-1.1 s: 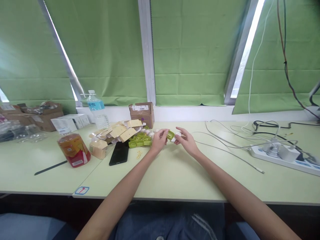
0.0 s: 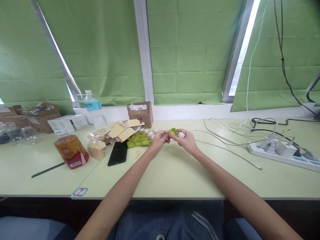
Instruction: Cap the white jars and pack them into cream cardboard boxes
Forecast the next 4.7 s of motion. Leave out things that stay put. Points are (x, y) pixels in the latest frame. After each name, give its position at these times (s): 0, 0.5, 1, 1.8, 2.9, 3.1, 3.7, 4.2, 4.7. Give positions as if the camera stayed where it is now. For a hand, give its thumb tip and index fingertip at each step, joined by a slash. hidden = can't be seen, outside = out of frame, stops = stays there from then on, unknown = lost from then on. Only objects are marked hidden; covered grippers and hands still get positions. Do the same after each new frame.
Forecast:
translucent green plastic jar: (173, 133) (175, 133) (174, 133) (174, 132) (173, 132) (179, 128) (188, 126) (192, 126) (193, 125)
small round white jar: (182, 135) (183, 135) (182, 135) (182, 135) (180, 135) (186, 132) (194, 130) (197, 131) hidden
cream cardboard box: hidden hidden hidden hidden hidden (178, 136) (183, 135) (176, 128) (182, 136)
right hand: (170, 135)/(172, 133) (171, 136)/(173, 132) (171, 136)/(174, 132) (171, 136)/(174, 132) (171, 134)/(172, 130) (176, 130)/(178, 126) (185, 127)/(189, 125) (188, 125)/(191, 127) (191, 123)/(193, 129)

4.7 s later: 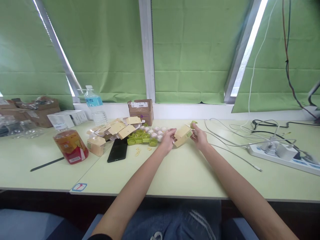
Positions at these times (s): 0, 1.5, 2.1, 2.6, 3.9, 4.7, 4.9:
translucent green plastic jar: (194, 125) hidden (184, 131) (183, 129) (180, 134) (178, 133) (177, 132)
cream cardboard box: (182, 135) (173, 139) (181, 142) (169, 132) hidden hidden hidden
left hand: (177, 128)/(173, 131) (178, 127)/(171, 125) (186, 135)/(182, 138) (177, 141)/(177, 138) (170, 135)/(177, 133) (174, 139)/(179, 128) (176, 136)/(178, 129)

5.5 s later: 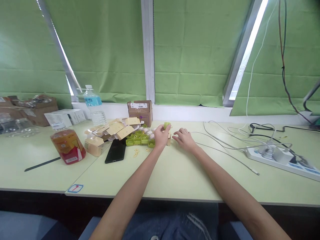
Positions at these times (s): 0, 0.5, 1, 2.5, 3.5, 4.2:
translucent green plastic jar: (166, 126) (171, 128) (173, 129) (170, 131) (171, 129) (174, 130)
left hand: (170, 125)/(169, 127) (175, 127)/(173, 128) (176, 127)/(175, 128) (174, 127)/(172, 132) (175, 127)/(173, 130) (174, 132)/(172, 134)
right hand: (173, 137)/(174, 135) (175, 128)/(174, 125) (174, 129)/(174, 129) (173, 132)/(170, 133) (171, 133)/(170, 125) (171, 135)/(171, 125)

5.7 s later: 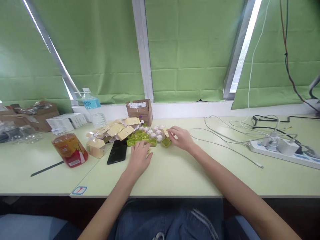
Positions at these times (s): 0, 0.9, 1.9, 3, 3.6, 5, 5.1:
cream cardboard box: (166, 133) (166, 133) hidden (175, 149) (163, 143) (158, 146) (158, 146)
left hand: (150, 152)/(153, 147) (159, 154)/(162, 150) (161, 158)/(165, 156) (165, 154)/(163, 139) (161, 148)/(155, 140) (156, 149)/(157, 141) (154, 148)/(156, 141)
right hand: (170, 134)/(166, 133) (167, 133)/(170, 142) unknown

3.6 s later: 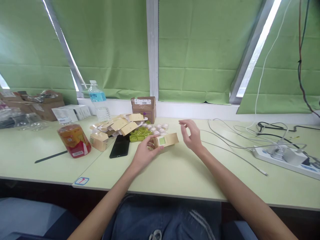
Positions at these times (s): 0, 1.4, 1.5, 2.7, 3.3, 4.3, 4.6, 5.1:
cream cardboard box: (166, 141) (161, 144) (161, 144) (163, 140) (158, 138) (155, 139) (111, 114) (98, 128)
left hand: (165, 146)/(159, 137) (159, 146)/(161, 139) (157, 146)/(160, 139) (151, 141)/(158, 141) (157, 139)/(151, 138) (156, 137)/(154, 137) (119, 120)/(113, 117) (120, 136)/(111, 126)
right hand: (182, 128)/(177, 123) (159, 152)/(157, 139) (160, 152)/(157, 138) (162, 148)/(160, 132) (165, 142)/(162, 139) (163, 135)/(161, 140) (166, 138)/(165, 143) (161, 147)/(159, 149)

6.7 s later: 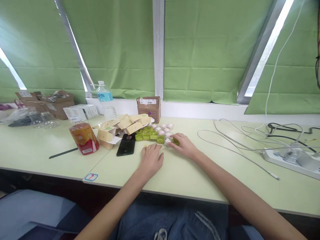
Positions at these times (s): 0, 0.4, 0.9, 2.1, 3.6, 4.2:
left hand: (161, 153)/(162, 149) (160, 153)/(165, 151) (159, 152)/(157, 153) (159, 147)/(159, 150) (157, 147)/(160, 147) (160, 150)/(164, 149)
right hand: (169, 143)/(169, 139) (168, 144)/(169, 142) (171, 142)/(171, 140) (183, 138)/(180, 141) (180, 138)/(179, 141) (180, 138)/(178, 140)

